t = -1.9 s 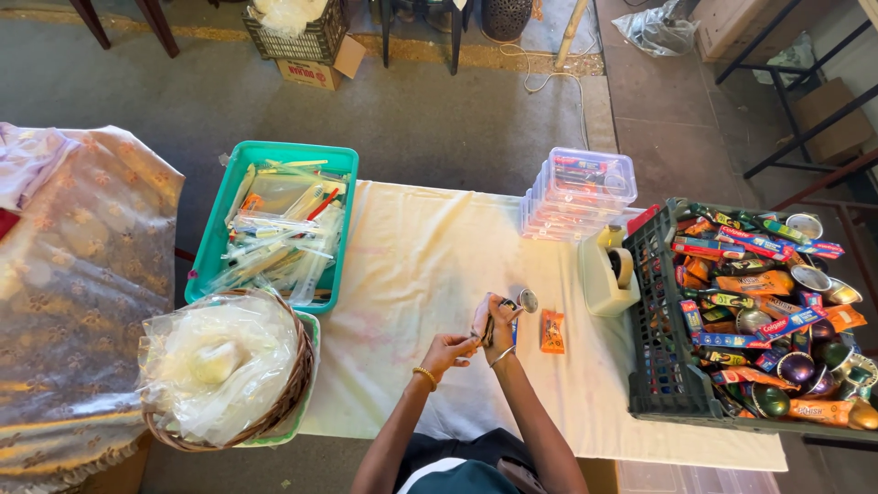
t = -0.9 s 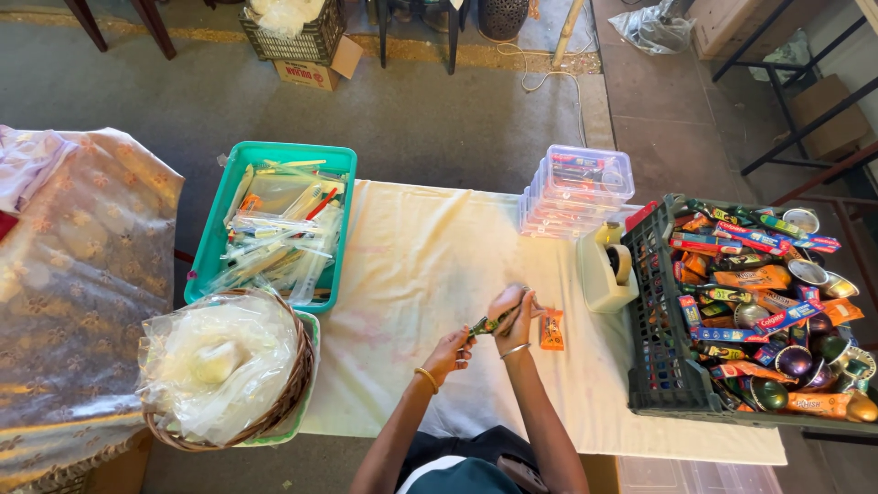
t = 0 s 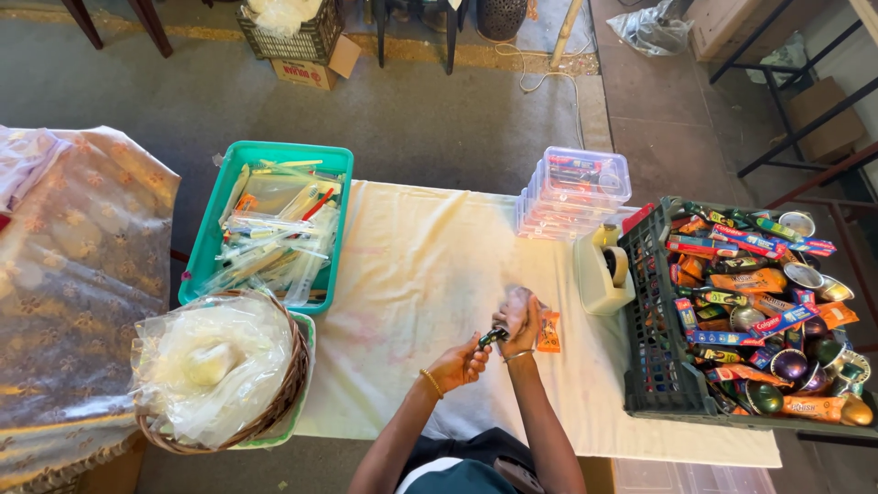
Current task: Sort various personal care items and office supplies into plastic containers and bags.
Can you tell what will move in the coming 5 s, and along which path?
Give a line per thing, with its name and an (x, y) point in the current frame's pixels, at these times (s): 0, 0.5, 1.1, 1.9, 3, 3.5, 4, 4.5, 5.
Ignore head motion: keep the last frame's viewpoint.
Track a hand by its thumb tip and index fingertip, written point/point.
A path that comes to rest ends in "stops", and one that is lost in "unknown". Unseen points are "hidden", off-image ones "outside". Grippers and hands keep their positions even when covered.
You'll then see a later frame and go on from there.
small dark green hair oil bottle: (494, 335) (473, 327) (466, 327) hidden (433, 313) (459, 337) (459, 327) (460, 322) (449, 318)
small pinkish-brown wiping cloth: (513, 309) (490, 312) (481, 316) (463, 330) (481, 314) (464, 325) (480, 332) (481, 322) (474, 318)
left hand: (476, 331)/(484, 351) (469, 335)/(459, 331) (450, 319)/(454, 319) (466, 320)/(462, 317) (434, 309)/(437, 308) (459, 328)/(452, 338) (465, 330)/(456, 316) (453, 320)/(455, 310) (459, 316)/(464, 313)
right hand: (536, 295)/(519, 300) (490, 299)/(497, 298) (488, 299)/(484, 305) (445, 347)/(447, 334) (476, 301)/(490, 302) (464, 320)/(465, 316) (479, 310)/(482, 320) (485, 305)/(487, 315) (477, 303)/(478, 302)

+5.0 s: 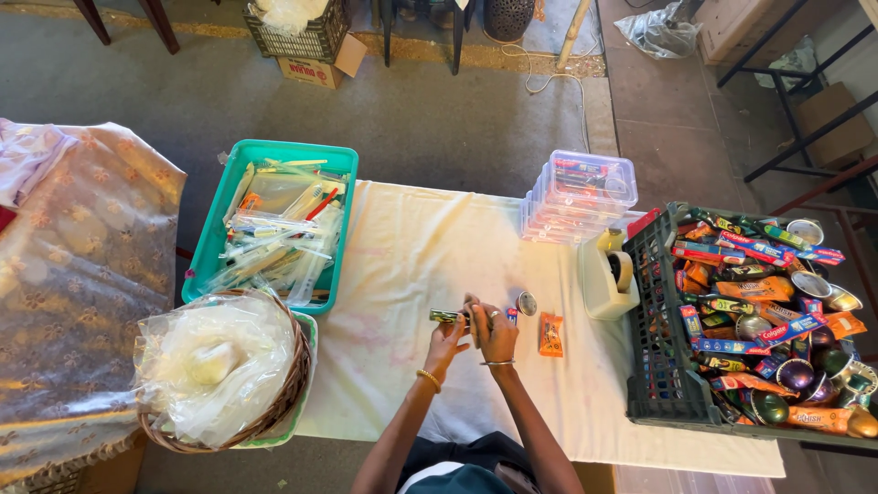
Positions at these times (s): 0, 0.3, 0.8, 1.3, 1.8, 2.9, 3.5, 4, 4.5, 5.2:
small dark green hair oil bottle: (451, 318) (438, 320) (466, 339) (470, 337) (467, 339) (450, 329) (427, 310) stops
red and blue toothpaste box: (512, 318) (512, 318) (512, 318) (512, 318) (512, 318) (512, 318) (510, 320) (452, 312) (486, 316) (489, 342)
small pinkish-brown wiping cloth: (476, 318) (489, 305) (472, 325) (476, 353) (473, 355) (474, 352) (500, 318) (469, 314) (507, 307) (501, 315)
left hand: (462, 317)/(466, 313) (436, 311)/(445, 319) (467, 347)/(469, 333) (464, 334)/(463, 326) (452, 337)/(463, 323) (434, 318)/(437, 315) (425, 334)/(413, 321) (467, 333)/(459, 320) (476, 331)/(473, 316) (487, 355)/(486, 324)
right hand: (480, 304)/(481, 302) (499, 303)/(493, 303) (472, 318)/(467, 320) (475, 314)/(476, 336) (476, 316)/(474, 341) (467, 334)/(459, 340) (496, 336)/(513, 310) (477, 312)/(467, 309) (534, 300)/(508, 290) (505, 303)/(495, 305)

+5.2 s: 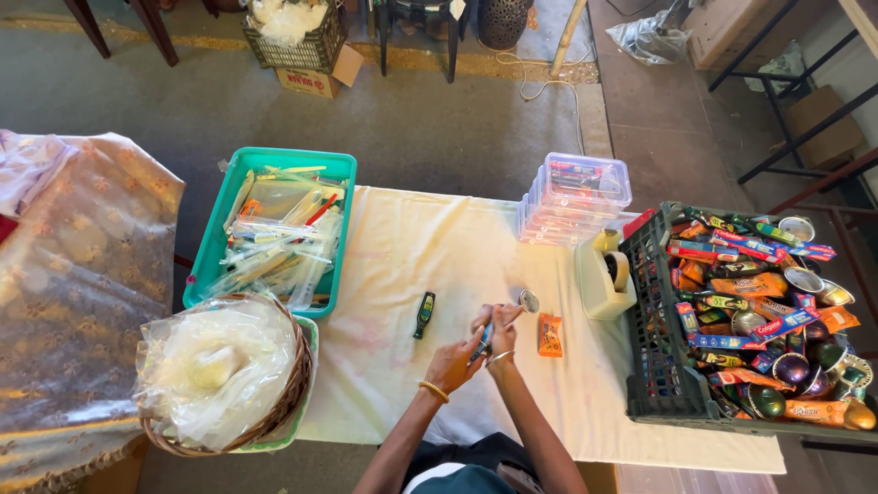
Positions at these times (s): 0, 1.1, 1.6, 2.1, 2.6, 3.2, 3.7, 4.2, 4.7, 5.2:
red and blue toothpaste box: (483, 342) (484, 307) (488, 340) (486, 343) (481, 326) (496, 321) (479, 333) (467, 340) (457, 340) (428, 335)
small pinkish-brown wiping cloth: (497, 317) (487, 322) (497, 319) (505, 324) (473, 318) (488, 329) (490, 319) (496, 318) (470, 351) (460, 334)
left hand: (483, 357)/(482, 327) (462, 335)/(465, 299) (488, 354)/(480, 350) (468, 338)/(476, 361) (478, 345)/(469, 343) (475, 343)/(481, 358) (463, 334)/(470, 352) (457, 345)/(458, 342) (456, 344)/(453, 331) (436, 329)/(426, 326)
right hand: (500, 305)/(491, 307) (517, 305)/(482, 295) (515, 304)/(505, 313) (520, 303)/(523, 308) (502, 305)/(482, 319) (496, 305)/(489, 324) (481, 310)/(482, 313) (486, 311)/(489, 313) (474, 323)/(463, 345) (462, 321)/(465, 316)

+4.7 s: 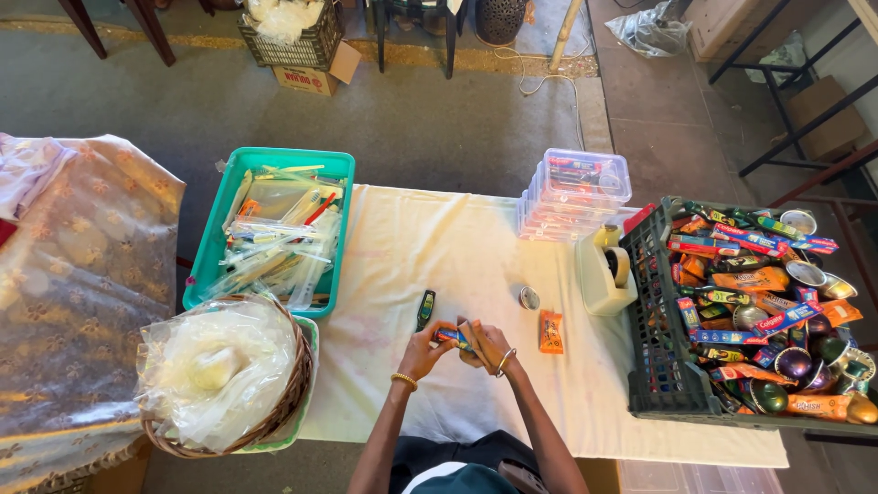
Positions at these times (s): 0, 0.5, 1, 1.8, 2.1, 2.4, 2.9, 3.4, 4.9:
red and blue toothpaste box: (457, 338) (429, 333) (454, 346) (473, 337) (469, 339) (475, 342) (479, 311) (491, 343) (478, 339)
small pinkish-brown wiping cloth: (471, 349) (460, 332) (462, 327) (481, 321) (486, 327) (493, 322) (487, 334) (505, 318) (501, 309)
left hand: (456, 341)/(453, 329) (437, 327)/(426, 324) (450, 332)/(454, 354) (463, 332)/(471, 350) (474, 344)/(466, 344) (471, 344)/(464, 340) (469, 334)/(462, 306) (490, 352)/(489, 358) (465, 332)/(476, 353)
right hand: (474, 320)/(464, 342) (462, 319)/(465, 314) (456, 331)/(450, 324) (492, 307)/(482, 307) (488, 305)/(483, 317) (497, 305)/(486, 315) (514, 308)/(480, 296) (527, 301)/(515, 305) (498, 305)/(486, 309)

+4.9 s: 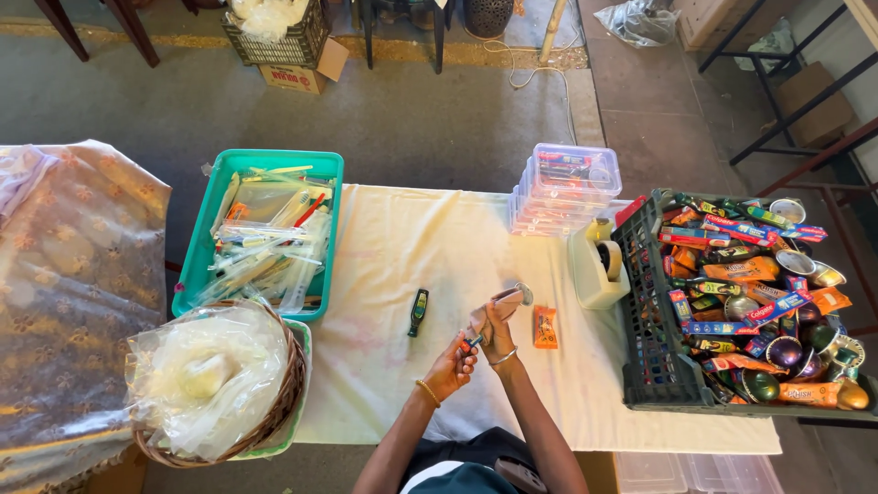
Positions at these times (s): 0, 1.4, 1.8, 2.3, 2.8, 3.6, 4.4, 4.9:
red and blue toothpaste box: (475, 338) (487, 310) (447, 333) (444, 336) (460, 331) (482, 328) (476, 351) (476, 339)
small pinkish-brown wiping cloth: (497, 307) (478, 319) (460, 339) (451, 346) (476, 339) (489, 314) (495, 327) (493, 322)
left hand: (461, 331)/(473, 352) (468, 340)/(469, 362) (454, 329)/(456, 315) (448, 334)/(442, 329) (443, 324)/(443, 313) (467, 343)/(464, 326) (483, 358)/(480, 347) (465, 340)/(467, 346)
right hand: (494, 303)/(482, 307) (473, 310)/(475, 310) (443, 348)/(453, 333) (438, 355)/(452, 334) (480, 308)/(470, 328) (528, 307)/(499, 302) (516, 304)/(513, 312) (516, 306)/(506, 309)

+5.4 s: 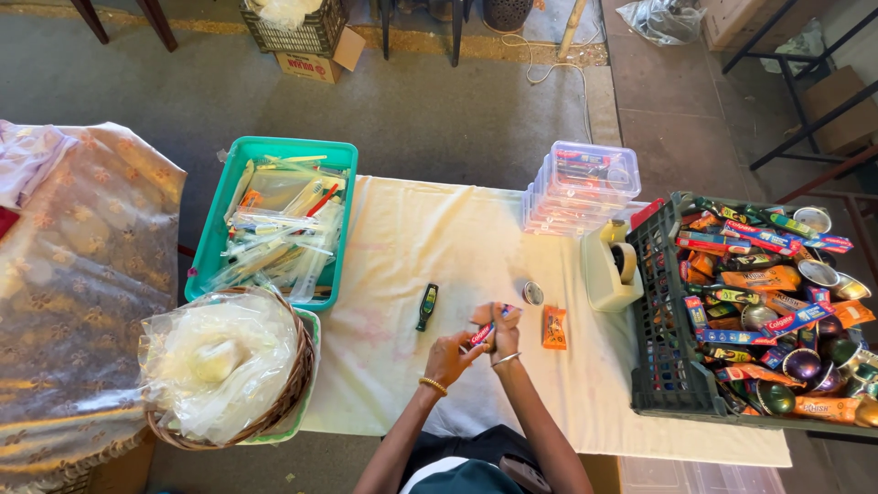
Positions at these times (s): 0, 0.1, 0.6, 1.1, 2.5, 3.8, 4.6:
red and blue toothpaste box: (488, 329) (495, 337) (481, 339) (475, 308) (467, 332) (404, 304) (404, 304)
small pinkish-brown wiping cloth: (484, 316) (496, 320) (497, 320) (477, 325) (489, 318) (467, 322) (462, 314)
small round steel cup: (532, 292) (532, 292) (532, 292) (532, 292) (532, 292) (460, 325) (458, 322)
left hand: (486, 346)/(477, 338) (486, 343)/(485, 353) (466, 340)/(473, 357) (457, 317)/(444, 300) (446, 323)/(448, 342) (455, 317)/(462, 315) (448, 313)/(461, 314)
right hand: (499, 305)/(492, 306) (517, 302)/(506, 305) (514, 300)/(513, 302) (461, 326)/(468, 318) (483, 314)/(483, 314) (458, 328)/(462, 305) (464, 322)/(463, 300)

